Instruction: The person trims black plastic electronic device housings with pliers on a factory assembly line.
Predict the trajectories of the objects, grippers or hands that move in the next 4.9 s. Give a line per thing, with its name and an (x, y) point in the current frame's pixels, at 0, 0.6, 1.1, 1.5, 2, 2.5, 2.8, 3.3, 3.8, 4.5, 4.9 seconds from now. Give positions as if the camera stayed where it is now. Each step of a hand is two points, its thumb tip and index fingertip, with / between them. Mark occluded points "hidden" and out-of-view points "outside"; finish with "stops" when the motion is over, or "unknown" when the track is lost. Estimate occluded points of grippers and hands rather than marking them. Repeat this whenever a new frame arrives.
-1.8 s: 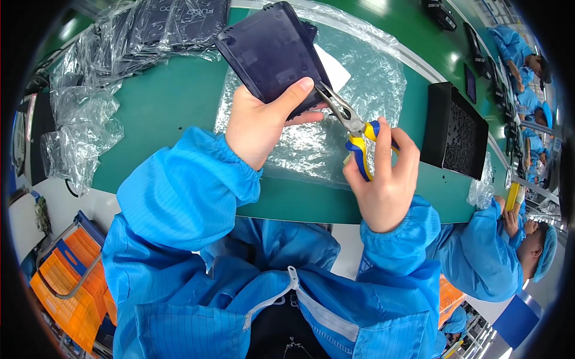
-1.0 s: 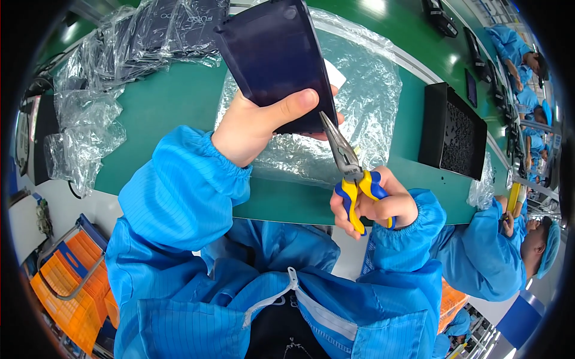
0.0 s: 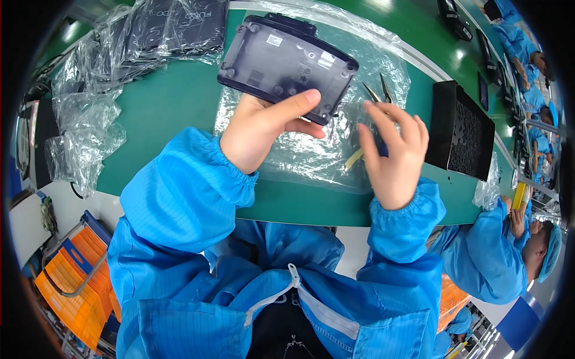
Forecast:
black plastic device housing: (287, 68) (293, 71) (304, 75) (307, 78) (301, 73) (285, 79) (283, 75) (283, 75) (285, 81) (285, 65) (280, 62)
blue and yellow needle-nose pliers: (386, 109) (386, 109) (386, 109) (386, 109) (386, 109) (386, 109) (386, 109) (386, 109) (386, 109) (391, 120) (361, 143)
left hand: (311, 91)/(315, 77) (317, 89)/(327, 84) (321, 96)/(334, 97) (322, 92)/(340, 99) (329, 98)/(334, 90) (297, 108)/(308, 97) (301, 105)/(301, 85) (302, 106)/(302, 84) (315, 112)/(309, 85) (315, 89)/(317, 78) (309, 84)/(309, 76)
right hand: (365, 131)/(371, 108) (345, 120)/(346, 113) (343, 128)/(349, 120) (346, 125)/(351, 115) (347, 126)/(352, 111) (327, 127)/(336, 115) (331, 139)/(340, 121) (331, 136)/(337, 111) (338, 150)/(341, 136) (386, 152)/(410, 127) (365, 176)/(387, 142)

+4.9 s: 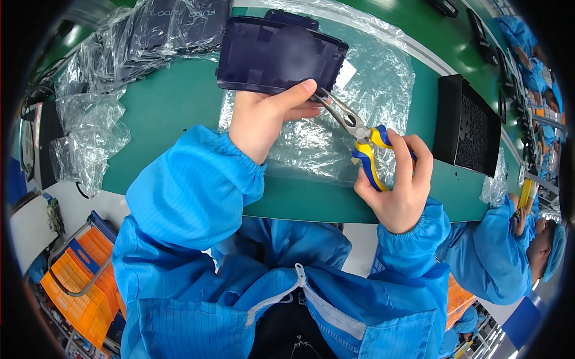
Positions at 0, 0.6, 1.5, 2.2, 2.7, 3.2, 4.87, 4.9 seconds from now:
black plastic device housing: (281, 57) (282, 57) (304, 70) (267, 42) (330, 92) outside (410, 6) (410, 6)
blue and yellow needle-nose pliers: (365, 136) (368, 132) (383, 190) (368, 173) (399, 113) stops
black plastic device housing: (292, 19) (292, 19) (292, 19) (292, 19) (292, 19) (292, 19) (281, 53) (282, 54)
left hand: (311, 79)/(310, 71) (307, 76)/(323, 88) (309, 100)/(336, 80) (293, 60)/(328, 56) (330, 136)/(341, 104) (281, 71)/(255, 27) (305, 94)/(314, 53) (305, 97)/(315, 55)
right hand: (370, 171)/(392, 135) (375, 161)/(390, 127) (406, 191)/(360, 229) (396, 209)/(334, 189) (393, 128)/(413, 99) (385, 3)/(380, 2) (435, 100)/(434, 92) (412, 101)/(411, 91)

